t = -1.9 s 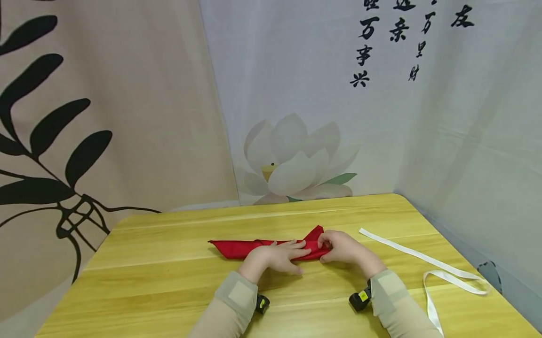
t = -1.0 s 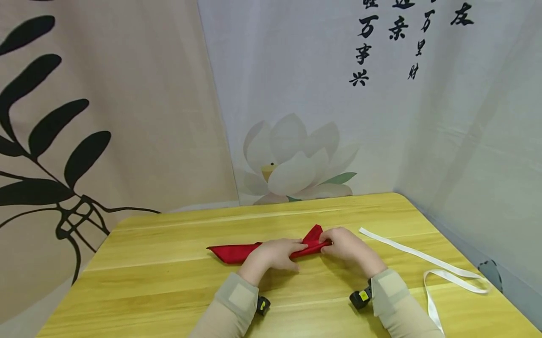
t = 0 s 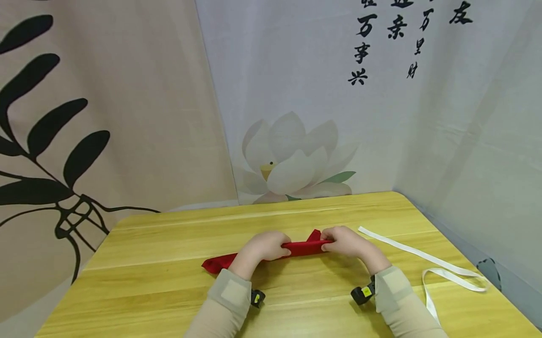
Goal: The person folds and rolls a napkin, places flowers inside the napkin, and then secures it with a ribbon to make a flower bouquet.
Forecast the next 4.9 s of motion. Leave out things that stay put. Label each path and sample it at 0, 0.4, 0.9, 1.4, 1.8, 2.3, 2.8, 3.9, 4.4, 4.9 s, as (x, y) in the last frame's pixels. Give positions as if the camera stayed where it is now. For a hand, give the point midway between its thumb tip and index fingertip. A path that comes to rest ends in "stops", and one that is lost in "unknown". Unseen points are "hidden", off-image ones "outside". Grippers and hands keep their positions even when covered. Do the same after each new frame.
left hand: (286, 253) (281, 250) (280, 245) (280, 241) (286, 239) (302, 262) (298, 264) (280, 266) (276, 268) (276, 272)
right hand: (317, 247) (316, 245) (314, 240) (317, 238) (319, 238) (321, 238) (319, 242) (295, 283) (283, 292) (274, 304)

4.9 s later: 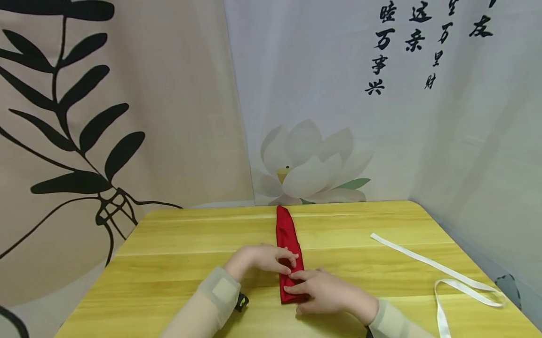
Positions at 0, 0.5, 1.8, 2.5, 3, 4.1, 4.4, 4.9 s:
left hand: (288, 270) (289, 247) unknown
right hand: (286, 299) (285, 298) (286, 299) (286, 303) (288, 302) (384, 247) (422, 257) unknown

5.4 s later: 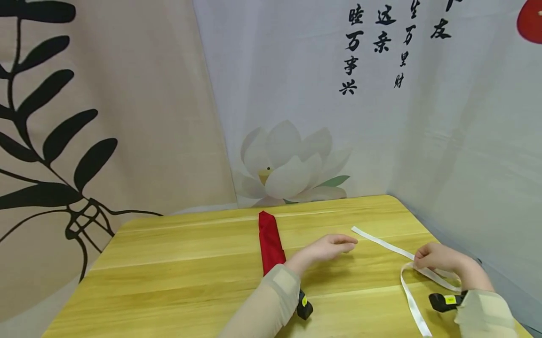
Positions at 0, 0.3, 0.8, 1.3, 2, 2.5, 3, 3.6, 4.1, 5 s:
white ribbon: (431, 271) (426, 272) (382, 266) (370, 257) (324, 234) (320, 234) (305, 232) (291, 235) (284, 238) (272, 236)
left hand: (351, 244) (352, 244) (351, 237) (331, 232) (305, 234) (281, 228) (256, 228) (232, 235) (218, 240) (197, 242)

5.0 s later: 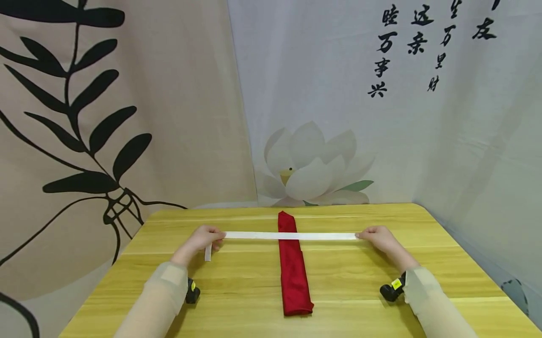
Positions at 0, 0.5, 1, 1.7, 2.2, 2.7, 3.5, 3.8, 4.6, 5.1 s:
white ribbon: (292, 236) (284, 235) (284, 230) (284, 224) (283, 220) (283, 215) (284, 211) stops
left hand: (219, 237) (208, 237) (211, 236) (212, 231) (215, 227) (216, 223) (218, 218) stops
right hand: (353, 237) (350, 236) (348, 230) (347, 223) (345, 219) (343, 215) (342, 212) stops

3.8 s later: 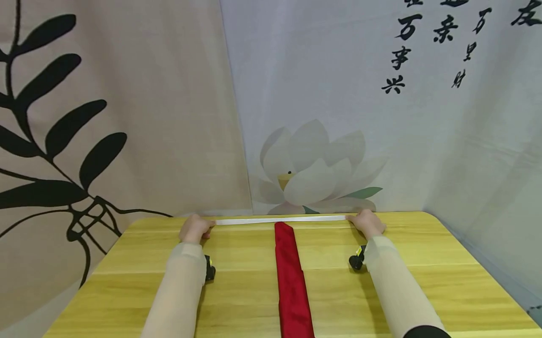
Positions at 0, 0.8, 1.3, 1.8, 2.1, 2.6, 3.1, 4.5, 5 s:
white ribbon: (283, 220) (282, 218) (282, 217) (282, 217) (281, 217) (281, 218) (282, 222) (280, 230) (281, 234)
left hand: (208, 228) (208, 226) (208, 226) (208, 224) (207, 223) (207, 225) (207, 227) (204, 237) (202, 242)
right hand: (346, 220) (346, 219) (345, 219) (346, 218) (345, 217) (345, 218) (346, 219) (352, 230) (353, 234)

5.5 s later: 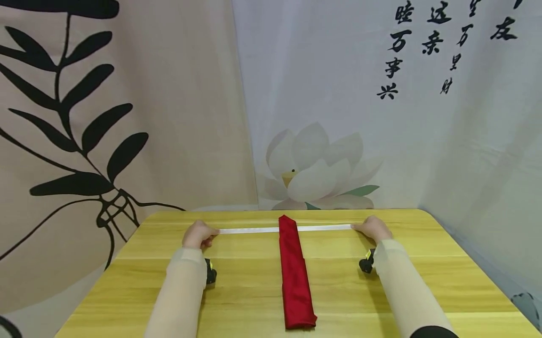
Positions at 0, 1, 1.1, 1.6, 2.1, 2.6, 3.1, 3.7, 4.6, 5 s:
white ribbon: (285, 229) (288, 235) (289, 236) (290, 240) (290, 247) (291, 251) stops
left hand: (213, 234) (211, 243) (211, 243) (211, 246) (209, 252) (207, 255) (206, 256) (209, 239) (231, 230) (242, 229)
right hand: (353, 230) (358, 236) (358, 236) (363, 239) (365, 244) (366, 248) (368, 246) (363, 236) (342, 231) (331, 227)

